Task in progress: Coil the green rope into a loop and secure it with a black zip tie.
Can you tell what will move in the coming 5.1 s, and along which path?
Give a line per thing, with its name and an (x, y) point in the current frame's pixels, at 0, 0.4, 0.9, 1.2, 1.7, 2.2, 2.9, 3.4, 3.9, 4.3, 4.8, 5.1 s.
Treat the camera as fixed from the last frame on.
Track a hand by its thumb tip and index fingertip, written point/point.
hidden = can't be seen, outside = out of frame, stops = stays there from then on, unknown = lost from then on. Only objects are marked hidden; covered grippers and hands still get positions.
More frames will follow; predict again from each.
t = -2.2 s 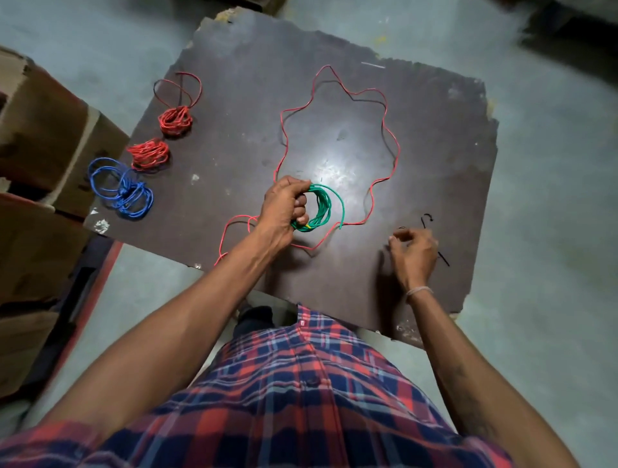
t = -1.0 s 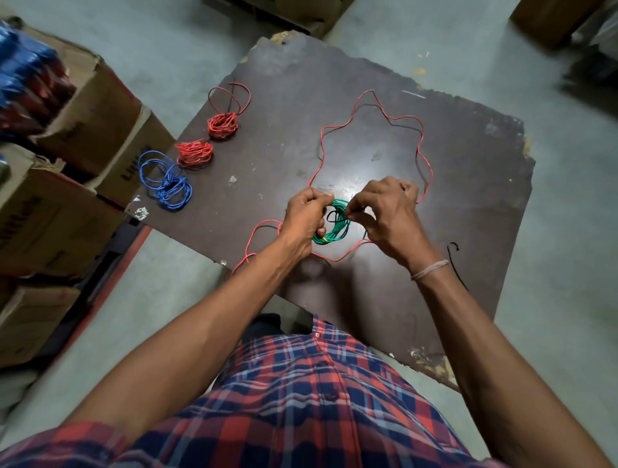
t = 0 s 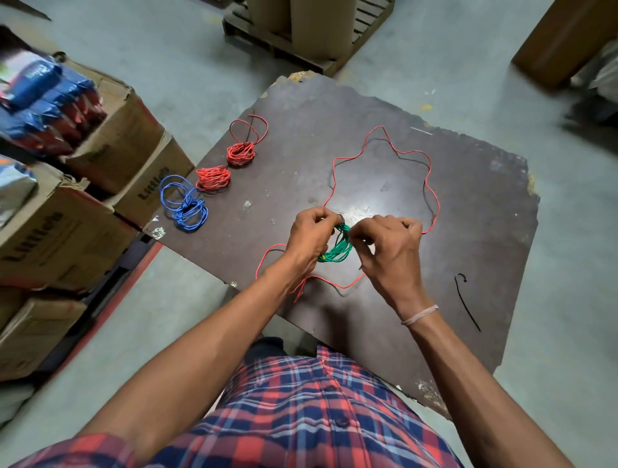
green rope: (338, 245) (336, 241) (339, 237) (339, 233) (341, 235) (341, 232) (341, 231) (338, 231) (324, 232) (288, 233) (250, 222) (241, 210)
black zip tie: (343, 232) (346, 231) (351, 217) (360, 222) (356, 212) (355, 210) (356, 210) (353, 212) (335, 213) (308, 190) (265, 192) (257, 180)
left hand: (338, 220)/(340, 225) (337, 214)/(337, 219) (339, 207)/(341, 211) (338, 203)/(339, 204) (344, 205)/(344, 206) (344, 202)/(344, 202) (345, 202)/(344, 203) (342, 203)/(344, 204) (326, 210)/(328, 207) (286, 203)/(285, 209) (241, 193)/(240, 200) (226, 185)/(231, 186)
right hand: (360, 236)/(356, 238) (359, 238)/(360, 226) (365, 205)/(382, 192) (366, 206)/(369, 200) (362, 210)/(360, 208) (362, 207)/(360, 206) (359, 206)/(358, 206) (357, 216)/(362, 216) (338, 190)/(338, 199) (312, 162)/(313, 162) (255, 140)/(255, 138) (247, 126)/(247, 126)

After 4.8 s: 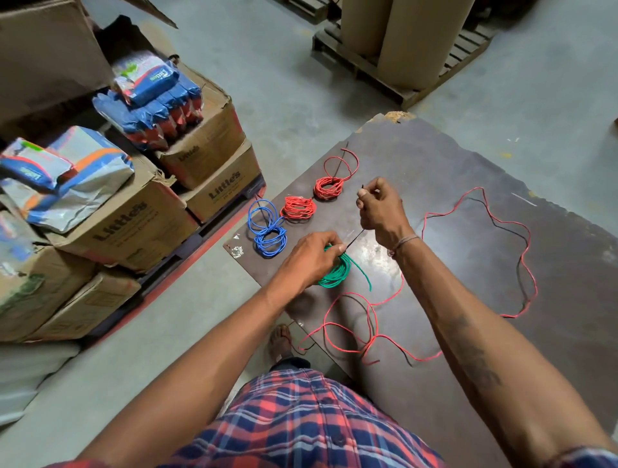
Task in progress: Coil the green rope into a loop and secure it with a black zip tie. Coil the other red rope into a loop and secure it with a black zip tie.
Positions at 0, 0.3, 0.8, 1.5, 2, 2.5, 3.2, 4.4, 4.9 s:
green rope: (336, 270) (326, 252) (326, 224) (332, 214) stops
long red rope: (425, 285) (425, 285) (425, 285) (425, 285) (437, 286) (452, 293) (443, 319) (430, 330) (434, 322)
black zip tie: (353, 239) (345, 223) (335, 204) (344, 203) stops
left hand: (341, 246)/(339, 253) (324, 231)/(327, 232) (324, 206)/(324, 204) (320, 232)/(318, 232) (307, 320)/(301, 330) (313, 346)/(311, 352) (312, 335)/(312, 347) (275, 318)/(288, 325) (259, 294)/(272, 289)
right hand: (364, 194)/(368, 195) (359, 177)/(360, 179) (331, 220)/(342, 216) (354, 229)/(353, 232) (336, 340)/(347, 330) (368, 344)/(373, 340) (371, 289)/(368, 303) (326, 267)/(327, 285) (272, 371)/(280, 381)

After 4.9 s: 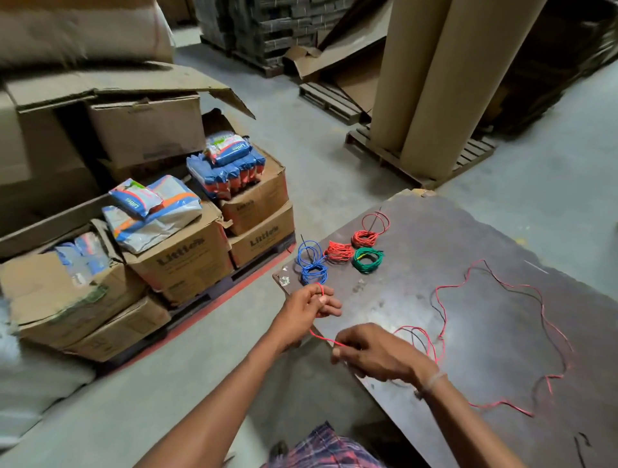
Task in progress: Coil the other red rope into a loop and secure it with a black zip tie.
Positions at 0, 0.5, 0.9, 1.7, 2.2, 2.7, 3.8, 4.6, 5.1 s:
long red rope: (464, 333) (456, 340) (430, 350) (449, 345) (424, 344) (423, 336) (413, 348) (415, 352) (397, 346)
left hand: (321, 296)/(330, 295) (340, 317)/(361, 320) (330, 315)/(336, 306) (358, 288)/(370, 285) (380, 308)/(394, 312) (369, 288)/(386, 287) (358, 297)/(374, 294) (377, 322)/(391, 322) (366, 309)/(381, 306)
right hand: (334, 350)/(339, 361) (359, 314)/(365, 332) (332, 383)/(342, 392) (357, 350)/(357, 366) (410, 278)/(413, 285) (370, 336)/(372, 359) (366, 354)/(360, 371) (422, 296)/(421, 303) (369, 342)/(365, 360)

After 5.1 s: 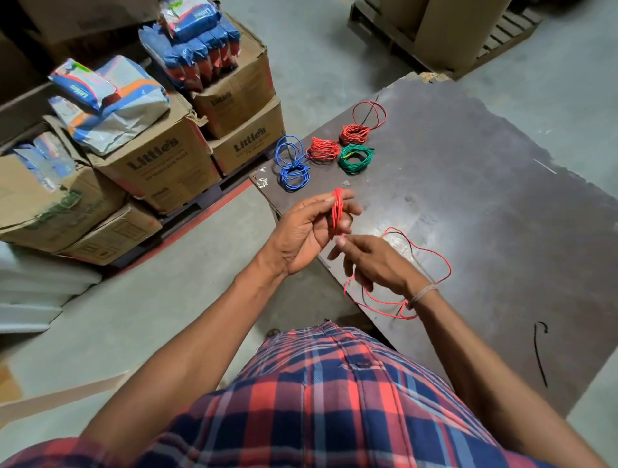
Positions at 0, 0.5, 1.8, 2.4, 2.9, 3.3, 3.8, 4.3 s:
long red rope: (367, 241) (362, 246) (342, 238) (318, 216) (306, 203) (332, 220) (311, 192) (305, 209)
left hand: (334, 202)/(354, 199) (339, 224)/(334, 238) (320, 234)/(326, 249) (312, 205)/(334, 200) (308, 185)/(317, 205) (323, 212)/(340, 218) (304, 179)/(330, 179) (304, 193)/(312, 210)
right hand: (338, 238)/(333, 256) (372, 224)/(374, 236) (367, 201)/(361, 213) (328, 229)/(323, 248) (327, 259)/(335, 266) (384, 161)/(378, 174) (320, 221)/(322, 245) (333, 228)/(339, 239)

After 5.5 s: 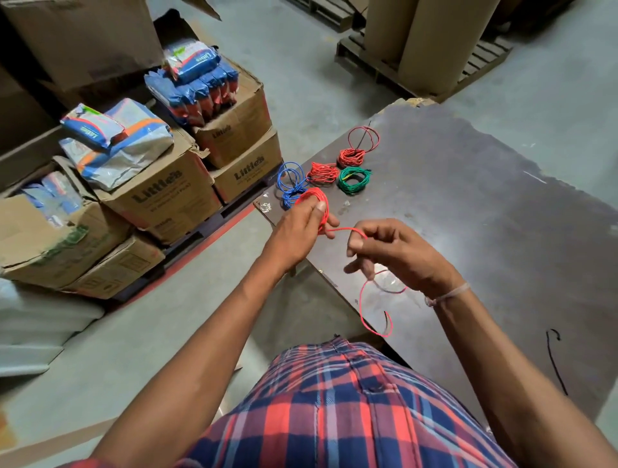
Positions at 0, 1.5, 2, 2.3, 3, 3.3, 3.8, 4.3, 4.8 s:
long red rope: (322, 214) (319, 233) (303, 209) (305, 215) (330, 223) (321, 214) (355, 208) (382, 207) (413, 216)
left hand: (320, 203)/(325, 222) (315, 229)/(331, 233) (294, 194)/(313, 191) (307, 204)/(319, 224) (312, 205)/(342, 221) (296, 190)/(314, 207) (343, 186)/(348, 210) (369, 179)/(377, 197) (401, 194)/(401, 202)
right hand: (350, 246)/(350, 255) (357, 186)/(355, 196) (311, 256)/(305, 267) (314, 274)/(313, 280) (356, 195)/(360, 199) (350, 211)/(343, 215) (374, 207)/(374, 205) (406, 209)/(403, 203) (425, 228)/(427, 216)

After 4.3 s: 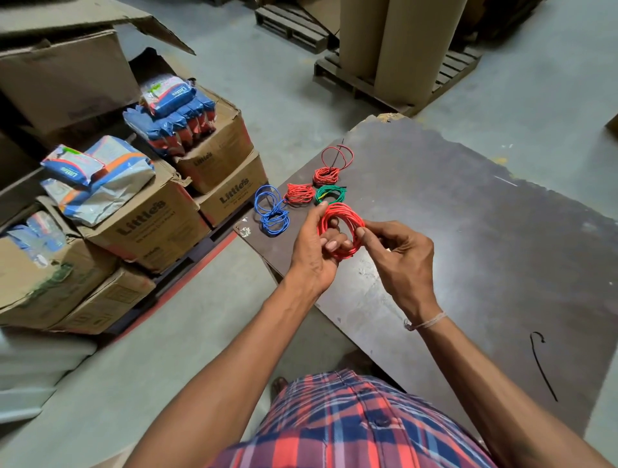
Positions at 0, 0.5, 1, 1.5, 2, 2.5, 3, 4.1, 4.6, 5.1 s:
long red rope: (342, 230) (377, 235) (411, 251) (425, 278) (422, 285) (396, 275) (364, 263) (351, 264) (344, 257) (346, 259)
black zip tie: (539, 366) (539, 366) (539, 366) (529, 352) (520, 340) (437, 242) (374, 263) (350, 241) (350, 247) (366, 241)
left hand: (328, 203)/(337, 221) (363, 214)/(363, 222) (400, 231)/(395, 238) (416, 257)/(414, 264) (412, 263)/(411, 272) (386, 253)/(380, 259) (353, 238)/(349, 250) (348, 244)/(348, 248) (341, 232)/(342, 241) (349, 232)/(353, 233)
right hand: (364, 230)/(361, 224) (388, 245)/(390, 233) (455, 270)/(450, 264) (520, 335)/(522, 334) (528, 349)/(523, 352) (444, 250)/(440, 247) (388, 261)/(384, 259) (372, 250)/(374, 260) (366, 251)/(363, 240) (373, 234)/(390, 226)

